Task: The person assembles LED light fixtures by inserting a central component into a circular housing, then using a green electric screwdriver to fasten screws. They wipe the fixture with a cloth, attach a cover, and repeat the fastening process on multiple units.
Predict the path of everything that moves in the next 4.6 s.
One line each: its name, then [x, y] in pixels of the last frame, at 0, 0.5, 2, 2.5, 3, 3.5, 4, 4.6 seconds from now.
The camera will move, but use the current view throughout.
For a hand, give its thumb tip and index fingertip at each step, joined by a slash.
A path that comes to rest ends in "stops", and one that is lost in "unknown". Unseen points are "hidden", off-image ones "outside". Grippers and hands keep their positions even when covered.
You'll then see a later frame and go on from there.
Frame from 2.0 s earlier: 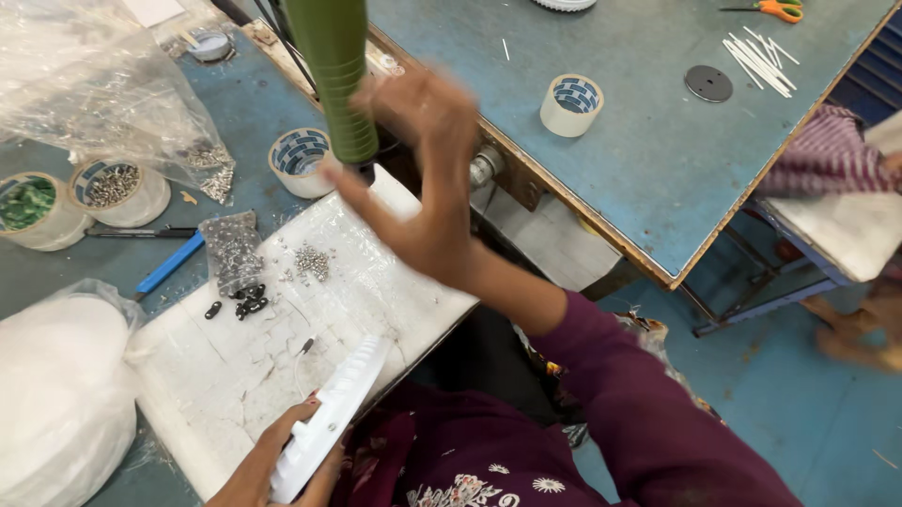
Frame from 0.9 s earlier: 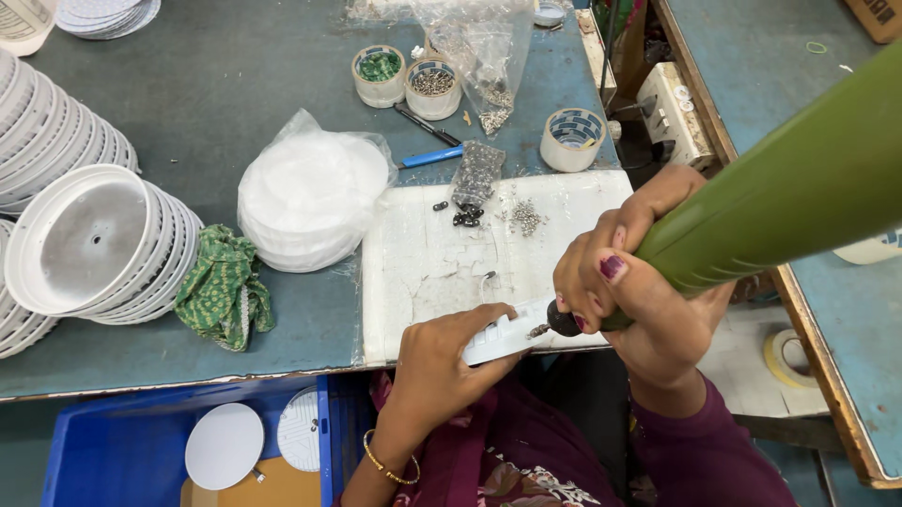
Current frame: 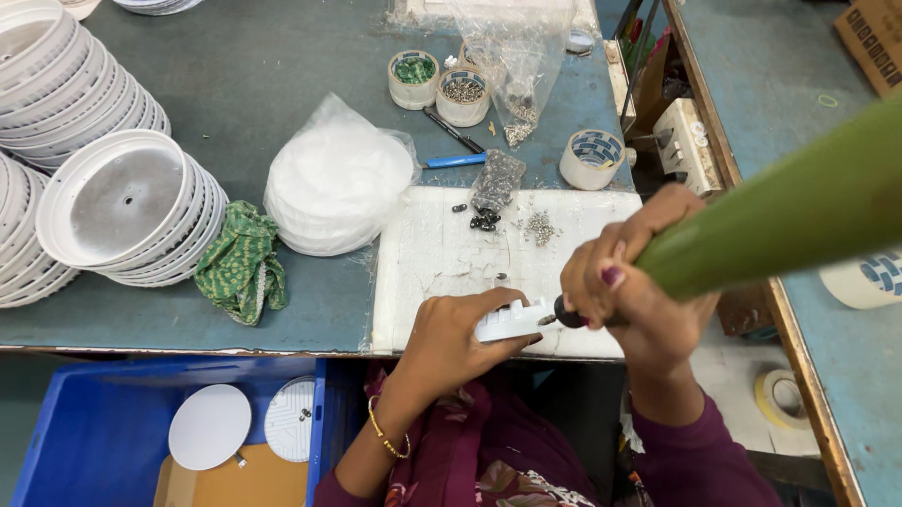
round white LED light fixture: [516, 321] [473, 275] [497, 303] [492, 300] [488, 312] [514, 332] [501, 342] [499, 340]
green electric screwdriver: [747, 225] [729, 140] stops
left hand: [531, 338]/[518, 301] [406, 260]/[419, 241] [437, 324]/[438, 290] [425, 312]/[427, 276] [464, 336]/[464, 282] [483, 352]/[484, 310] [496, 368]/[505, 321] [492, 365]/[493, 325]
right hand: [620, 259]/[637, 242] [683, 212]/[777, 177] [549, 326]/[549, 298] [544, 326]/[544, 296] [536, 329]/[531, 296] [559, 335]/[536, 309] [546, 249]/[545, 240] [565, 307]/[556, 295]

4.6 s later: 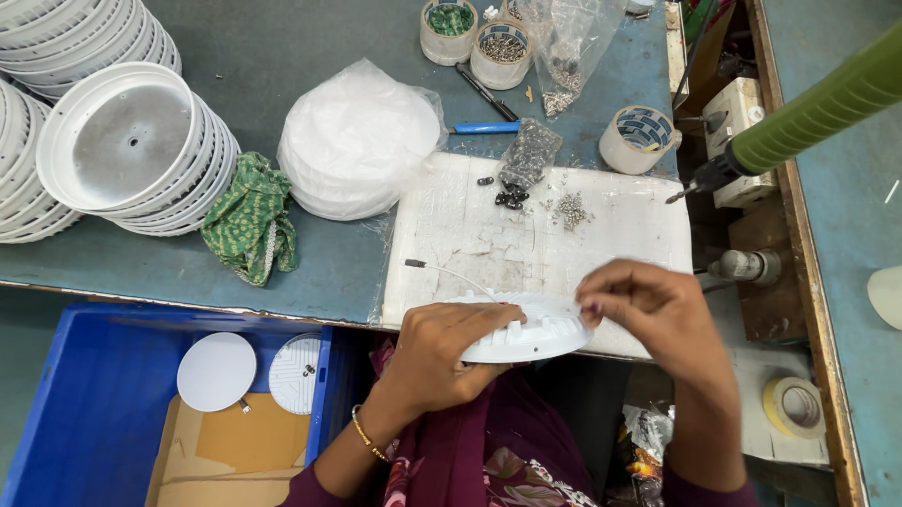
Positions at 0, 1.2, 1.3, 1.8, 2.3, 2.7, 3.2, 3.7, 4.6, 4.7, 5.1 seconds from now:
round white LED light fixture: [519, 332] [519, 315] [518, 316] [534, 309] [535, 311] [536, 312] [531, 313] [532, 313] [513, 304] [514, 310] [519, 304]
green electric screwdriver: [803, 121] [803, 121] [803, 121] [803, 121] [790, 227] [761, 307] [748, 297] [732, 303] [854, 180] stops
small silver screw: [582, 308] [556, 315] [556, 314] [552, 316] [557, 316] [560, 315] [561, 316] hidden hidden hidden hidden
left hand: [508, 358]/[514, 317] [533, 336]/[531, 287] [534, 336]/[531, 287] [527, 334]/[525, 286] [535, 334]/[532, 290] [539, 333]/[535, 288] [539, 335]/[539, 290] [537, 332]/[535, 286] [447, 282]/[460, 241] [453, 289]/[467, 246] [453, 294]/[466, 254]
right hand: [592, 303]/[583, 289] [566, 325]/[563, 318] [565, 325]/[561, 319] [823, 122]/outside outside/[872, 192] [848, 272]/[836, 263] [816, 262]/[793, 244] [773, 273]/[773, 242] [624, 276]/[630, 223] [600, 302]/[585, 261] [604, 300]/[595, 270]

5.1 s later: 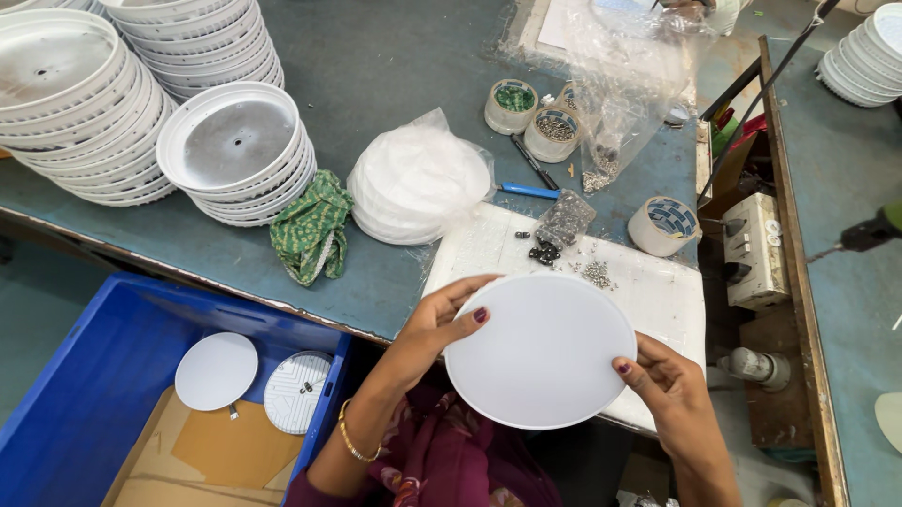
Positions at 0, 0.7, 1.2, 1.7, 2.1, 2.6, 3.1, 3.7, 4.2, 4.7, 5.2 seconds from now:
round white LED light fixture: [540, 349] [534, 354] [501, 352] [506, 356] [521, 342] stops
left hand: [487, 322]/[500, 292] [465, 332]/[482, 320] [440, 323]/[458, 280] [470, 321]/[484, 269] [493, 287]/[483, 251] [498, 368]/[485, 277] [487, 394]/[509, 311] [487, 397]/[510, 307] stops
right hand: [619, 363]/[613, 334] [583, 399]/[581, 372] [572, 370]/[562, 346] [571, 361]/[567, 340] [562, 355]/[569, 353] [541, 326]/[541, 309] [534, 332]/[533, 326] stops

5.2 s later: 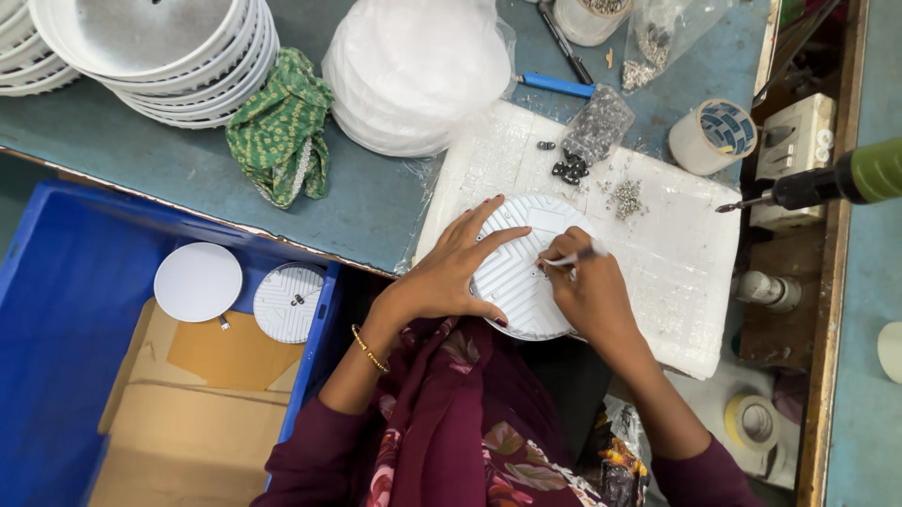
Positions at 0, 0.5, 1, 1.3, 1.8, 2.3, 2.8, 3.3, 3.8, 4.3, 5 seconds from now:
green electric screwdriver: [853, 177] [853, 177] [853, 177] [853, 177] [853, 177] [853, 177] [776, 239] [650, 229] [632, 222] [702, 235] [727, 236]
left hand: [503, 328]/[527, 229] [505, 326]/[529, 229] [505, 332]/[526, 219] [505, 335]/[530, 223] [511, 334]/[540, 267] [521, 320]/[542, 300] stops
right hand: [548, 267]/[546, 259] [558, 263]/[555, 252] [553, 269]/[549, 261] [554, 270]/[552, 262] [536, 320]/[537, 302] [703, 297]/[739, 272] [833, 183]/[863, 170] [651, 216]/[677, 209] [625, 224]/[654, 217] [680, 200]/[709, 193] [694, 207]/[721, 203]

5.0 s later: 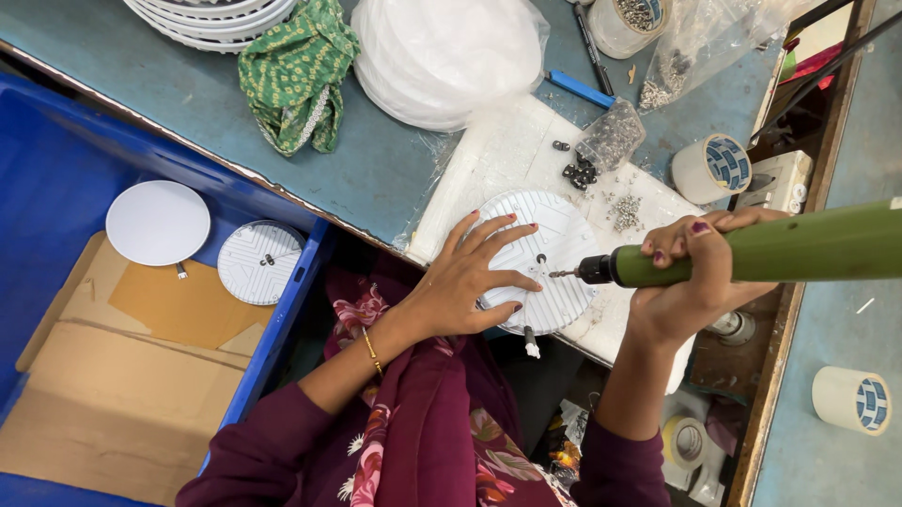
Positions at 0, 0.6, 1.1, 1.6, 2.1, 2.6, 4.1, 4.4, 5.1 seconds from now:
green electric screwdriver: [754, 255] [747, 252] [733, 251] [784, 258] [896, 278] stops
left hand: [514, 311]/[532, 296] [513, 312]/[534, 299] [512, 312]/[532, 299] [511, 308]/[534, 299] [507, 305]/[531, 299] [508, 304]/[530, 299] [507, 305]/[529, 300] [508, 298]/[527, 290] [533, 279]/[531, 272]
right hand: [704, 228]/[729, 228] [701, 228]/[726, 228] [667, 232]/[694, 232] [777, 218]/[801, 223] [751, 243]/[766, 231] [580, 189]/[583, 178] [546, 280]/[548, 266] [549, 282]/[546, 268] [585, 283]/[596, 264]

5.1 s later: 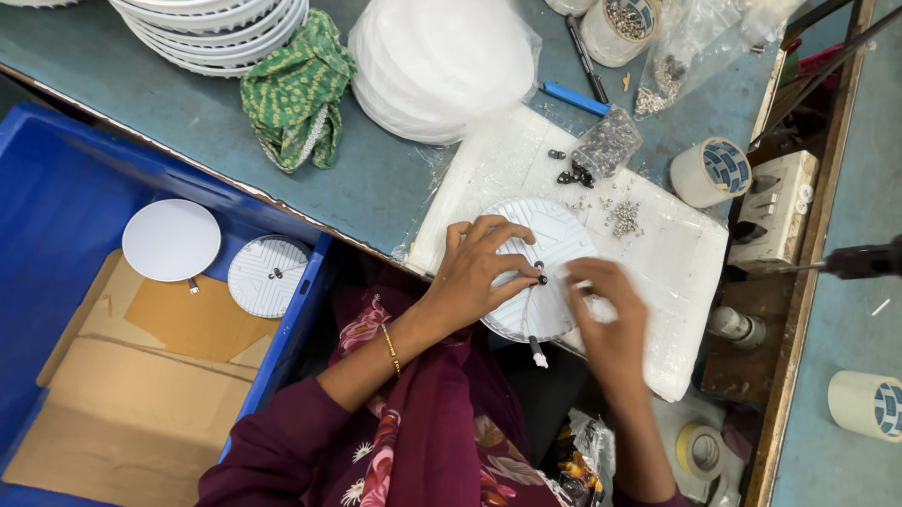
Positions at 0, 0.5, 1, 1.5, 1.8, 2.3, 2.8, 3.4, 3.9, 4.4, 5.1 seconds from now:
green electric screwdriver: [867, 261] [805, 244] [709, 264] [704, 278] [710, 278] [713, 267] [715, 270] [707, 276] [715, 284] [702, 272] [798, 295]
right hand: [584, 289]/[595, 270] outside/[884, 213] [721, 238]/[748, 232] [705, 240]/[749, 248] [712, 233]/[741, 238] [697, 217]/[737, 223] [738, 223]/[747, 231] [721, 241]/[749, 242] [723, 249]/[756, 249] [732, 236]/[750, 236] outside/[865, 239]

